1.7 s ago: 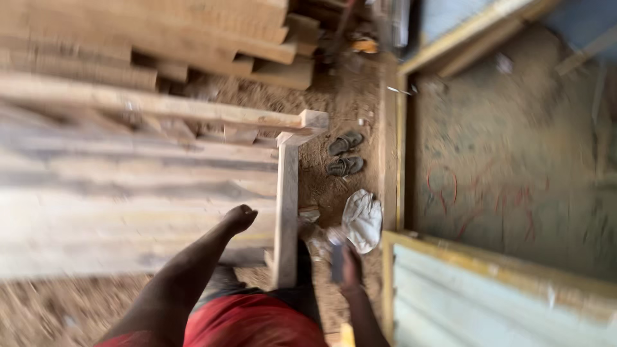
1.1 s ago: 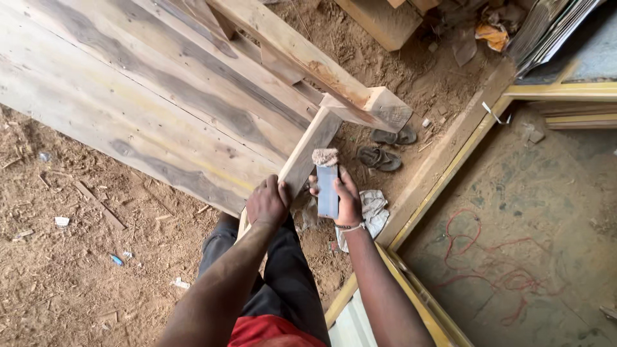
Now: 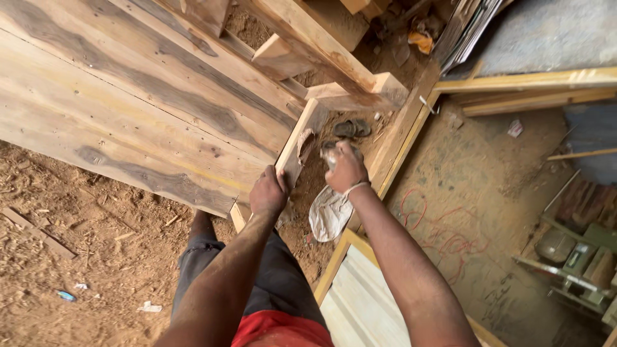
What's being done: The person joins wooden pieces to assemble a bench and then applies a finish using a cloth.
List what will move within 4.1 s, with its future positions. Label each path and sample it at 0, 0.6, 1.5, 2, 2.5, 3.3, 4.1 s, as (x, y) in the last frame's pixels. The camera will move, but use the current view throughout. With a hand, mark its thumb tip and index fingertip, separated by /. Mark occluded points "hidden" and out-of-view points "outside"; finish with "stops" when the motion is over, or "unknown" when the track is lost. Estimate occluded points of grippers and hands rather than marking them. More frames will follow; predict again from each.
metal putty scraper with wood filler: (333, 159) (324, 169) (325, 130) (317, 156) (335, 151) (346, 180) (381, 249)
left hand: (282, 170)/(275, 172) (288, 170)/(280, 170) (290, 163)/(283, 163) (280, 160)/(281, 164) (284, 167)/(282, 167) (285, 171)/(284, 174) (340, 152)/(318, 132)
right hand: (332, 174)/(331, 151) (316, 177)/(323, 155) (319, 127)/(320, 119) (316, 159)/(315, 151) (339, 154)/(341, 148) (346, 166)/(334, 158) (377, 235)/(375, 221)

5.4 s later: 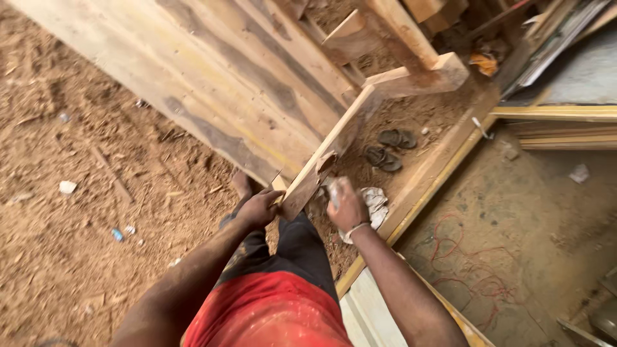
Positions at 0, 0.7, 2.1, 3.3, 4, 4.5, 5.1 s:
metal putty scraper with wood filler: (334, 195) (314, 179) (330, 187) (295, 190) (321, 176) (311, 236) (302, 214)
left hand: (278, 206)/(283, 192) (283, 175)/(284, 167) (281, 184)/(281, 162) (258, 193)/(265, 181) (254, 197)/(260, 188) (248, 197)/(254, 185) (258, 200)/(264, 193)
right hand: (334, 204)/(336, 185) (312, 183)/(312, 175) (326, 197)/(327, 174) (293, 191)/(297, 184) (316, 174)/(321, 175) (301, 217)/(295, 209) (294, 229)/(300, 205)

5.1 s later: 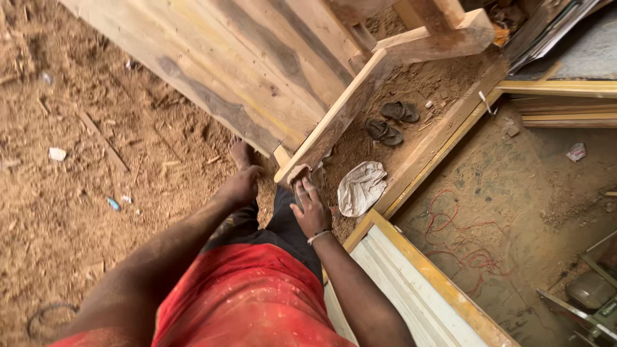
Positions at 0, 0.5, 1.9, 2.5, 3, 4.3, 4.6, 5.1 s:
metal putty scraper with wood filler: (300, 191) (315, 173) (288, 207) (315, 239) (301, 252) (358, 191) (318, 187) (308, 170)
left hand: (254, 177)/(260, 170) (250, 180)/(255, 169) (256, 179)/(263, 168) (287, 189)/(300, 172) (290, 146)/(303, 136) (271, 190)/(273, 177) (262, 178)/(264, 173) (266, 181)/(272, 170)
right hand: (293, 206)/(298, 181) (311, 180)/(319, 162) (280, 204)/(288, 205) (312, 238)/(318, 230) (300, 254)/(304, 245) (360, 192)/(353, 180) (317, 192)/(312, 173) (308, 187)/(302, 172)

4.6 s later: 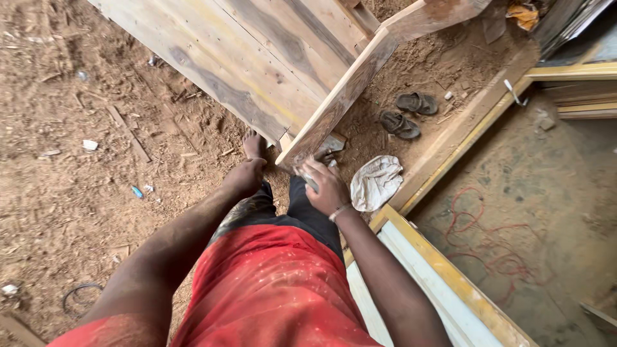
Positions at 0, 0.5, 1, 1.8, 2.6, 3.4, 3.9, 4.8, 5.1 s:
metal putty scraper with wood filler: (310, 180) (304, 164) (308, 171) (307, 159) (304, 159) (295, 156) (270, 222) (236, 283) (192, 292)
left hand: (260, 169)/(264, 164) (262, 171)/(269, 161) (250, 168)/(258, 159) (260, 164)/(268, 157) (251, 162)/(256, 159) (286, 323)/(309, 333) outside (219, 141)/(259, 140) (172, 148)/(210, 159)
right hand: (310, 186)/(305, 166) (303, 180)/(299, 165) (304, 180)/(306, 160) (305, 157)/(311, 153) (298, 161)/(306, 159) (292, 157)/(299, 155) (267, 223)/(275, 222) (229, 288)/(237, 283) (188, 288)/(199, 284)

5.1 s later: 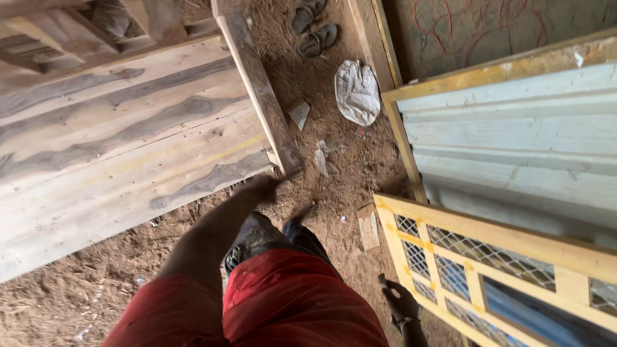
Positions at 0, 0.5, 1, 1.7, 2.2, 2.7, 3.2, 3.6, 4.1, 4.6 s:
metal putty scraper with wood filler: (385, 284) (360, 304) (351, 254) (352, 185) (357, 149) (370, 162) (398, 92) outside outside outside
left hand: (265, 197)/(293, 180) (283, 168)/(288, 159) (254, 179)/(256, 181) (193, 209)/(198, 211) (201, 181)/(201, 184) (201, 131)/(199, 139) (209, 99)/(208, 101) (261, 32)/(257, 35) outside outside
right hand: (379, 283)/(383, 275) (351, 295)/(356, 289) (347, 254)/(354, 246) (347, 187)/(348, 178) (351, 152)/(349, 143) (359, 159)/(368, 150) (387, 78)/(385, 83) outside outside outside

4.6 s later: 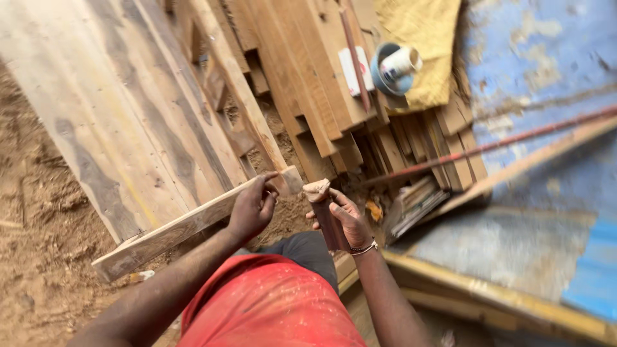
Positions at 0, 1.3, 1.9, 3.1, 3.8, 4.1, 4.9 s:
metal putty scraper with wood filler: (328, 218) (324, 174) (350, 156) (320, 160) (359, 179) (361, 187) (358, 153)
left hand: (273, 196)/(275, 175) (301, 195)/(286, 189) (299, 195)/(286, 184) (293, 195)/(284, 184) (316, 186)/(334, 171) (305, 176)/(320, 158) (308, 193)/(310, 161)
right hand: (333, 206)/(319, 191) (338, 178)/(325, 183) (345, 151)/(330, 157) (319, 164)/(314, 155) (358, 184)/(357, 175) (361, 191)/(359, 180) (355, 136)/(332, 140)

